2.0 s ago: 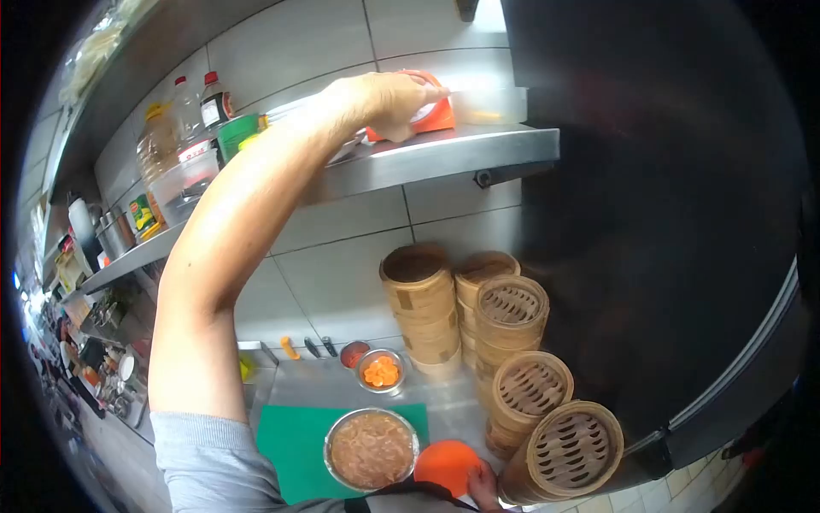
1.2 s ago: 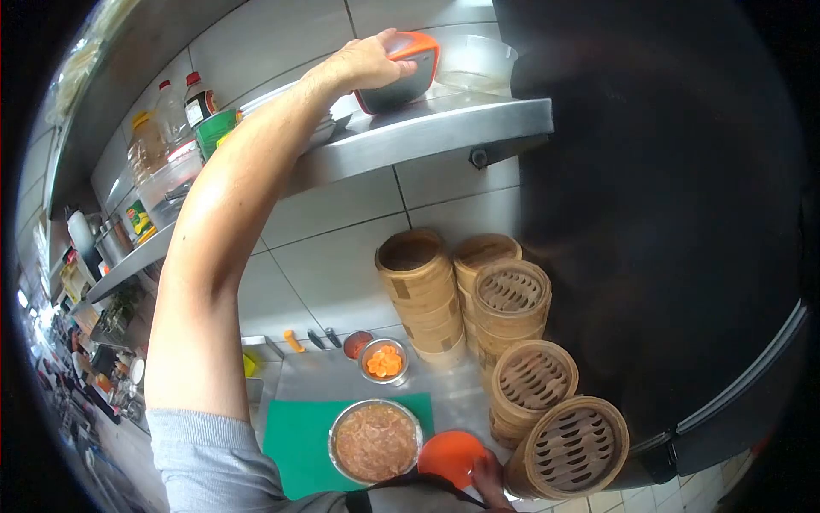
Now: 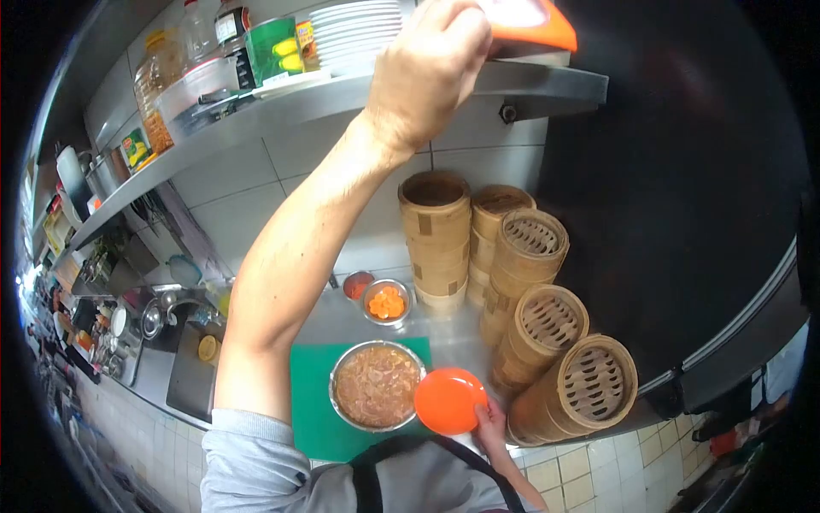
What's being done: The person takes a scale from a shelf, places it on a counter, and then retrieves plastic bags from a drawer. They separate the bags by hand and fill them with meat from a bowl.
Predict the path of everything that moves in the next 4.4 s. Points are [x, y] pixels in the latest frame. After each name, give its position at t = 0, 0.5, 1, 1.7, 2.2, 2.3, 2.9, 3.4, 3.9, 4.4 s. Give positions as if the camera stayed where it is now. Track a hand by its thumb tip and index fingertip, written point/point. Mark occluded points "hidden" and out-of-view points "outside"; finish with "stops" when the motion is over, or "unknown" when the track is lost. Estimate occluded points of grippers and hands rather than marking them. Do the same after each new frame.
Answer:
orange kitchen scale body: [515, 26] [518, 41] [513, 37] [253, 156] [249, 348] [260, 376] [280, 390] [286, 380] [288, 387] [288, 387]
orange round scale pan: [451, 401] [456, 403] [458, 405] [444, 376] [378, 362] [335, 368] [274, 370] [272, 357] [268, 356] [277, 353]
left hand: [483, 52]/[488, 13] [505, 70]/outside [507, 63]/outside [260, 222]/[151, 179] [245, 382]/[196, 367] [259, 408]/[216, 390] [276, 417]/[268, 401] [281, 400]/[261, 380] [268, 411]/[256, 401] [270, 412]/[258, 401]
right hand: [478, 404]/[477, 394] [484, 411]/[486, 397] [487, 412]/[490, 395] [471, 381]/[470, 362] [389, 349]/[382, 335] [351, 350]/[344, 340] [295, 359]/[293, 357] [296, 358]/[294, 356] [290, 355]/[289, 353] [300, 355]/[299, 351]

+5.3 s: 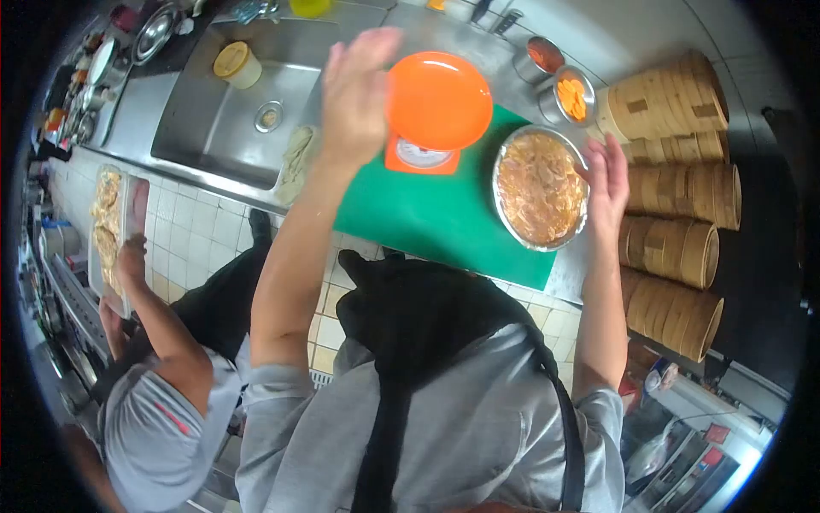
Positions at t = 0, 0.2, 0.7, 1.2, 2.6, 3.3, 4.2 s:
orange kitchen scale body: [423, 149] [423, 149] [430, 141] [443, 108] [428, 109] stops
orange round scale pan: [437, 100] [437, 100] [443, 89] [465, 67] [457, 64] stops
short stack of bamboo steamers: [684, 318] [684, 318] [684, 318] [684, 318] [704, 336] [540, 206] [413, 147]
left hand: [407, 85]/[405, 48] [397, 133]/[372, 97] [429, 147]/[422, 107] [452, 135]/[445, 87] [715, 318]/[693, 309] [452, 236]/[445, 204] [333, 111]/[331, 112]
right hand: [597, 155]/[605, 136] [609, 221]/[614, 214] [569, 241]/[565, 233] [580, 239]/[579, 229] [678, 363]/[685, 361] [570, 263]/[592, 222] [481, 178]/[486, 151]

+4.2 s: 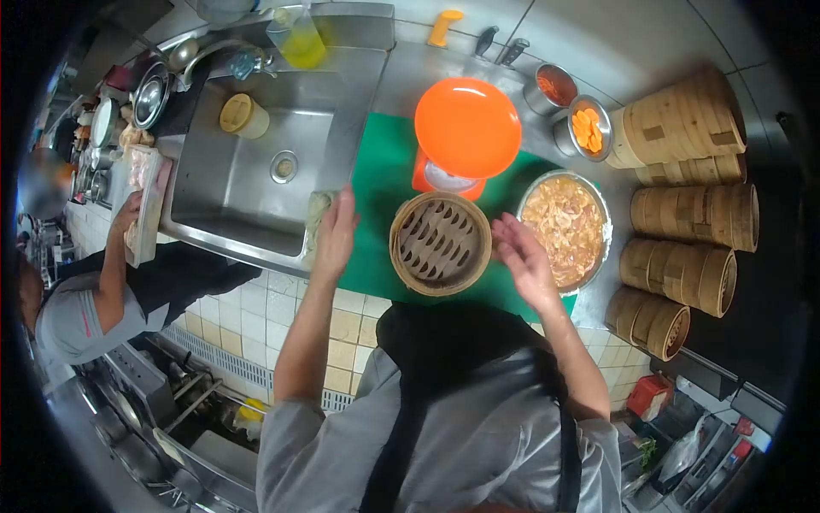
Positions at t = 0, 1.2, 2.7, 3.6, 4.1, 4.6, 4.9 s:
orange kitchen scale body: [450, 176] [478, 185] [433, 248] [432, 191] stops
orange round scale pan: [468, 127] [518, 98] [447, 182] [455, 122] stops
left hand: [349, 194]/[347, 185] [475, 187]/[449, 109] [451, 270]/[410, 203] [344, 227]/[305, 174] [399, 288]/[403, 270] [485, 353]/[505, 330] [675, 441]/[718, 435]
right hand: [502, 247]/[505, 215] [538, 190]/[537, 154] [452, 281]/[471, 214] [540, 248]/[574, 195] [608, 301]/[609, 293] [574, 290]/[566, 295] [568, 303]/[557, 298]

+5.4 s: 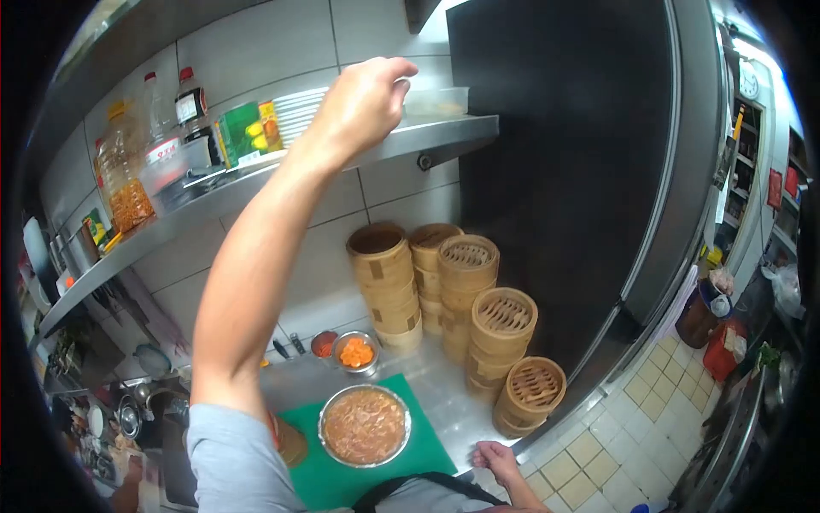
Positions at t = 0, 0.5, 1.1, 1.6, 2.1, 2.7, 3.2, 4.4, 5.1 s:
clear plastic container: [437, 103] [452, 89] [440, 104] [440, 104] hidden hidden hidden hidden hidden
left hand: [405, 81]/[410, 68] [437, 94]/[441, 88] [400, 91]/[420, 56] [420, 131]/[415, 121] [401, 145]/[407, 125] [608, 448]/[613, 439] [667, 364]/[663, 360] [683, 309]/[680, 307] [665, 335]/[661, 338]
right hand: [481, 447]/[477, 446] [511, 444]/[507, 446] [509, 443]/[506, 445] [538, 458]/[534, 464] outside outside [654, 509]/[649, 512] [700, 300]/[700, 293] [697, 306]/[695, 313]

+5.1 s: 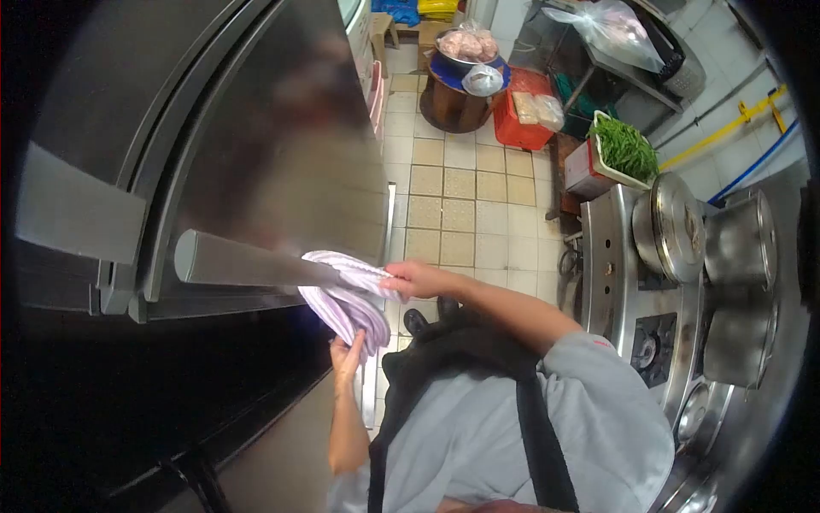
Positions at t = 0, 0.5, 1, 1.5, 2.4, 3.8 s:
purple striped towel: [348, 295] [356, 275] [342, 243] [336, 283] [341, 257] hidden
left hand: [361, 333]/[360, 333] [375, 267]/[389, 265] [361, 216]/[369, 212] [370, 305]/[352, 324] [395, 131]/[394, 136] [382, 137]/[381, 137]
right hand: [383, 286]/[389, 289] [396, 232]/[392, 224] [383, 237]/[367, 222] [544, 162]/[538, 161] [514, 93]/[513, 98] [478, 121]/[477, 125]

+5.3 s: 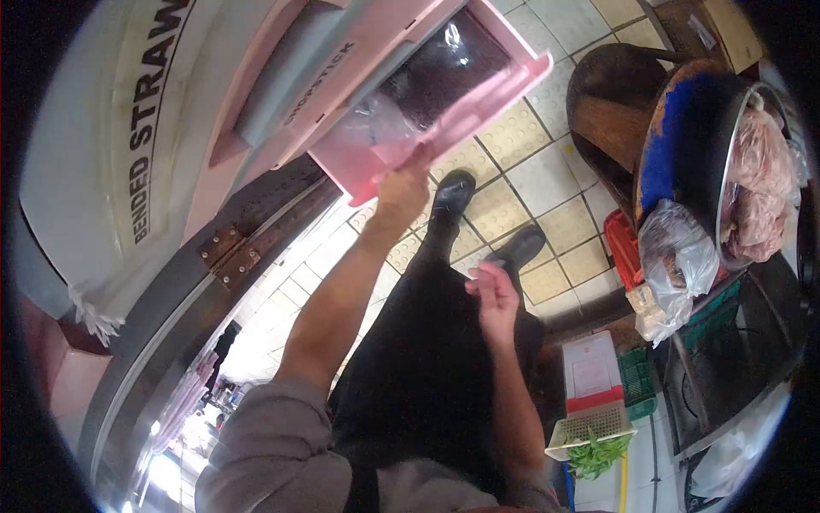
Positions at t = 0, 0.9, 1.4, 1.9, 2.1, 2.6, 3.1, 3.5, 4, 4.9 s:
pink plastic drawer: [429, 109] [455, 146] stops
clear bag of black items: [446, 71] [446, 71] [446, 71] [501, 152] [505, 156] [487, 160] [492, 164] [495, 166] [498, 164] [510, 164]
bundle of clear plastic bags: [377, 126] [377, 126] [377, 126] [377, 126] [377, 126] [418, 135] [414, 142] [419, 149] [425, 147] [413, 139]
left hand: [423, 169]/[429, 146] [458, 238]/[475, 207] [451, 156]/[434, 119] [496, 213]/[493, 191] [482, 194]/[473, 162] [427, 177]/[415, 137] [415, 186]/[416, 165] [413, 199]/[420, 181] [421, 148]/[422, 126] [458, 122]/[452, 103]
right hand: [485, 275]/[479, 263] [483, 255]/[501, 237] [487, 218]/[499, 203] [485, 223]/[496, 204] [504, 227]/[523, 209] [504, 198]/[511, 165] [507, 203]/[516, 176] [514, 202]/[519, 179] stops

